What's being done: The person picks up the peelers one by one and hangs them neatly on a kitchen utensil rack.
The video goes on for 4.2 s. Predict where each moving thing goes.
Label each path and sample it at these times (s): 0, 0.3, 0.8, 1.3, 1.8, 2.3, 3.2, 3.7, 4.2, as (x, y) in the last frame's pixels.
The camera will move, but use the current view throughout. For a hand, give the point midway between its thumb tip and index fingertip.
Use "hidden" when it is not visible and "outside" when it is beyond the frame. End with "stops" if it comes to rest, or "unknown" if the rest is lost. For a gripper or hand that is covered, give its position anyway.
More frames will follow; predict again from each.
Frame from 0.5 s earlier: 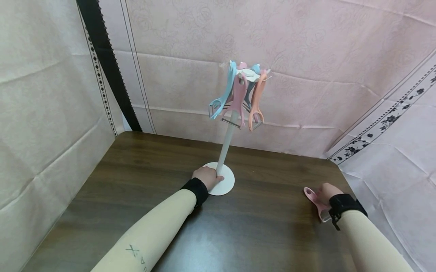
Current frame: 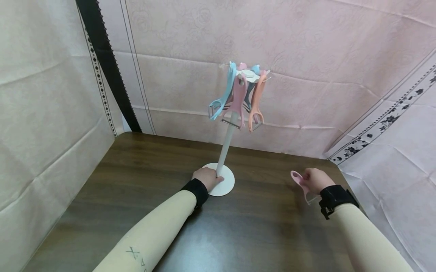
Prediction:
pink peeler: (303, 186) (292, 175) (282, 163) (284, 152) (285, 140) (287, 132) (281, 119) (271, 113) (260, 107)
right hand: (300, 182) (289, 172) (278, 161) (282, 148) (287, 135) (290, 127) (285, 112) (277, 107) (263, 99)

